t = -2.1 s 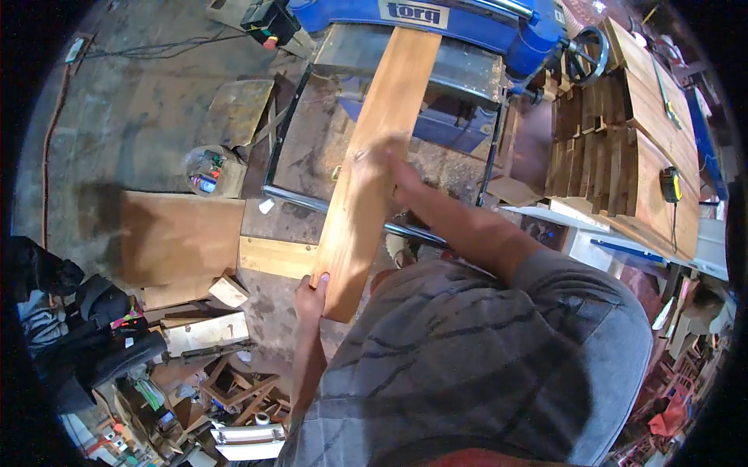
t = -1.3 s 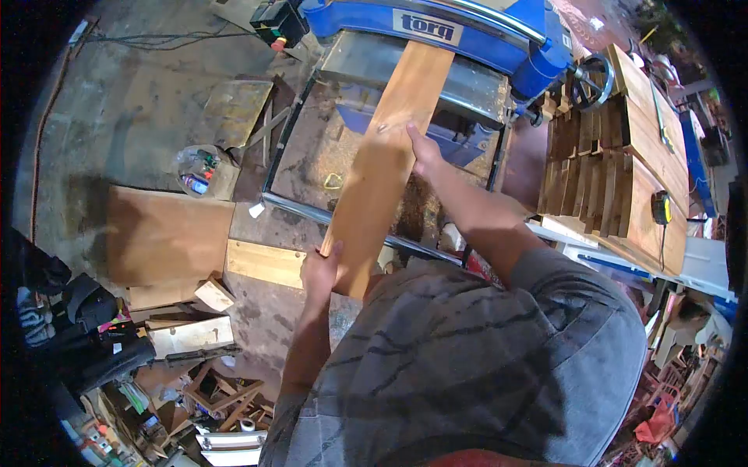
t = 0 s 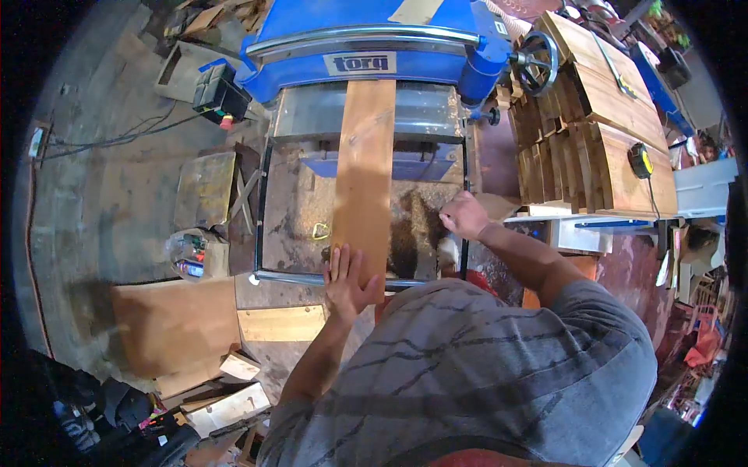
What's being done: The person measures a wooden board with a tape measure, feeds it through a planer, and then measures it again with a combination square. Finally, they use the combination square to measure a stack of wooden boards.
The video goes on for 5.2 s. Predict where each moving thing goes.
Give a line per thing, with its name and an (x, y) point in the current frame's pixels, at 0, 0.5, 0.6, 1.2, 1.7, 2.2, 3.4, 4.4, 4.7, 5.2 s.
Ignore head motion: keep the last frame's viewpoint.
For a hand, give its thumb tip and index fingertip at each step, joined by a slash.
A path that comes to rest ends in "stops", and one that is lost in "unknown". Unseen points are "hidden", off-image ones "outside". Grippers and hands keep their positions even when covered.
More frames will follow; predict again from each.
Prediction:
long wooden board: (365, 184) (367, 178) (369, 176) (390, 163) (392, 161) (394, 154) (409, 112) stops
yellow combination square: (618, 75) (618, 75) (618, 75) (618, 75) (618, 75) (618, 75) (608, 68) (592, 183) (569, 231) (564, 256)
left hand: (374, 277)/(359, 252) (376, 261)/(360, 234) (376, 256)/(360, 231) (378, 233)/(365, 207) (379, 213)/(364, 190) (378, 196)/(367, 171) (466, 221)/(449, 202) (625, 192)/(610, 176) (607, 246)/(583, 221) (609, 282)/(579, 250)
right hand: (444, 217)/(448, 216) (444, 218)/(449, 217) (445, 217)/(450, 216) (447, 219)/(451, 217) (447, 222)/(451, 219) (443, 224)/(444, 221) (621, 97)/(619, 75) (639, 190)/(618, 183) (617, 243)/(602, 243) (602, 277)/(600, 275)

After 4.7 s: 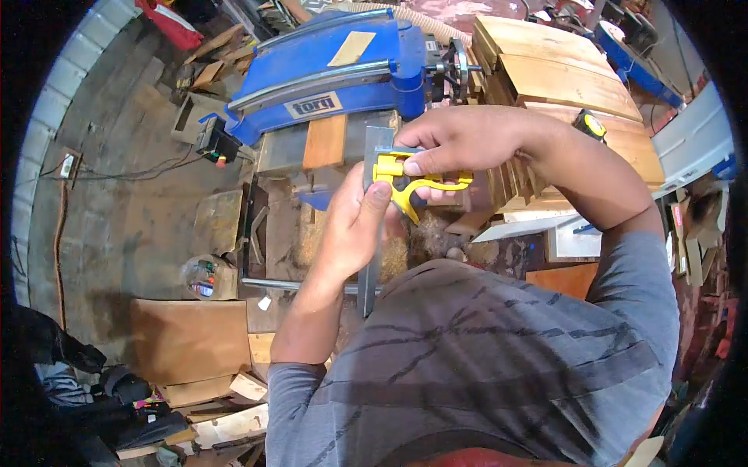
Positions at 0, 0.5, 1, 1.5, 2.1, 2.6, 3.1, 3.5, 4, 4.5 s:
yellow combination square: (392, 187) (379, 209) (383, 194) (384, 190) (381, 189) (382, 187) (396, 173) (406, 165) stops
left hand: (386, 178)/(395, 172) (371, 204)/(387, 196) (381, 192)/(391, 185) (383, 191)/(390, 186) (379, 189)/(384, 188) (382, 186)/(386, 186) (392, 168)/(398, 177) (406, 156)/(411, 164) stops
right hand: (404, 174)/(413, 185) (389, 209)/(413, 215) (401, 195)/(422, 192) (404, 196)/(421, 190) (406, 199)/(406, 186) (405, 197)/(408, 188) (413, 175)/(428, 168) (419, 169)/(427, 168) (421, 166)/(424, 173) (424, 174)/(435, 167)

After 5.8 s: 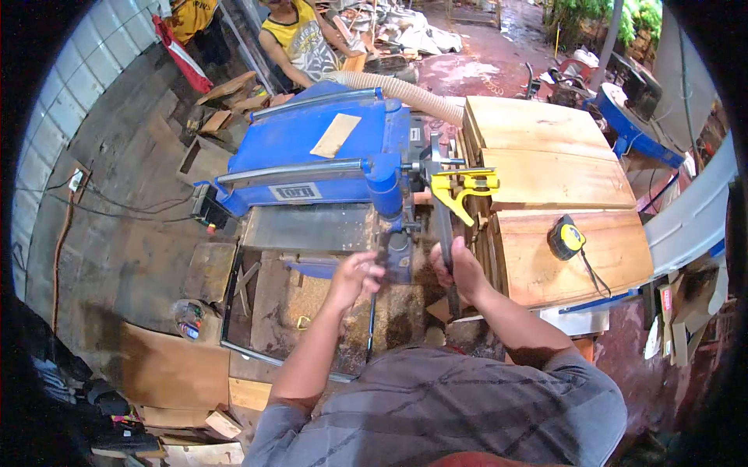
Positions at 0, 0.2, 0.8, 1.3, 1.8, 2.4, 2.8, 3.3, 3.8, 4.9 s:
long wooden board: (353, 63) (353, 63) (353, 63) (344, 85) (337, 133) (297, 291) (291, 325) (293, 323) (292, 284) (292, 267)
yellow combination square: (450, 204) (465, 202) (454, 202) (435, 249) (411, 270) (345, 303) (324, 330) (331, 327) (551, 158) (558, 171)
left hand: (367, 259)/(375, 257) (347, 263)/(360, 270) (302, 163)/(301, 160) (316, 96)/(303, 93) (314, 147)/(291, 146) (282, 324)/(300, 339) (288, 353)/(310, 359) (288, 350)/(309, 357) (307, 359)/(320, 368) (308, 345)/(334, 347)
right hand: (457, 233)/(435, 261) (478, 228)/(448, 255) (461, 232)/(444, 253) (445, 259)/(441, 276) (433, 277)/(439, 286) (379, 303)/(389, 296) (356, 329)/(367, 319) (363, 328)/(367, 324) (570, 173)/(581, 173) (448, 137)/(446, 132)

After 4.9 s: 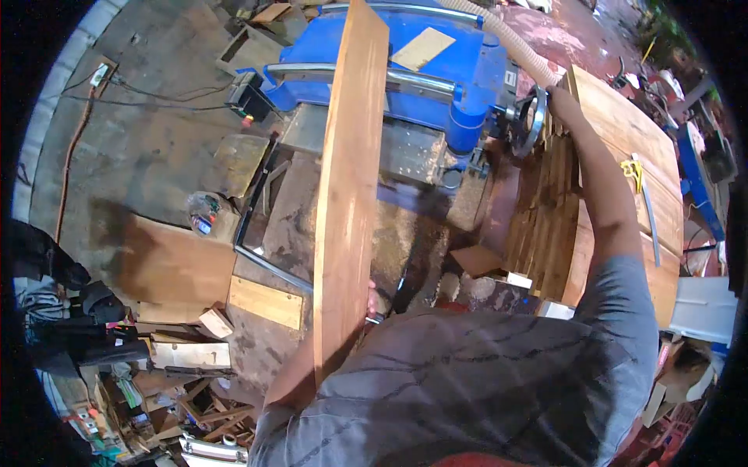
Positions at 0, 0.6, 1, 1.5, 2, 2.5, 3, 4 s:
long wooden board: (351, 187) (335, 196) (305, 230) (303, 250) (321, 257) (329, 234) (339, 224) (340, 206)
left hand: (342, 278)/(370, 286) (313, 295)/(337, 294) (276, 317)/(279, 318) (275, 330)/(278, 343) (292, 324)/(293, 337) (300, 293)/(280, 274) (321, 292)/(301, 265) (330, 263)/(308, 235)
right hand: (546, 97)/(546, 91) (343, 207)/(327, 210) (303, 276)/(311, 282) (524, 124)/(527, 127) (496, 158)/(503, 160) (330, 247)/(329, 243) (348, 215)/(344, 217) (368, 261)/(381, 258)

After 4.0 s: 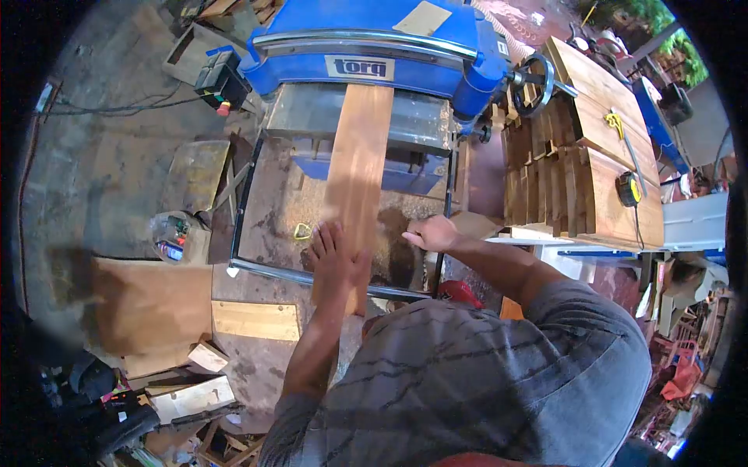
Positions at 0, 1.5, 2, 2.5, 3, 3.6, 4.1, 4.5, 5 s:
long wooden board: (355, 187) (357, 183) (364, 171) (394, 134) stops
left hand: (364, 250)/(333, 223) (370, 255)/(360, 226) (369, 271)/(363, 254) (371, 271)/(365, 271) (353, 256)/(341, 256) (372, 256)/(365, 267) (367, 260)/(363, 267) stops
right hand: (405, 238)/(414, 233) (407, 234)/(416, 232) (408, 237)/(418, 233) (432, 218)/(431, 213) (619, 140)/(624, 137) (629, 148)/(631, 147) stops

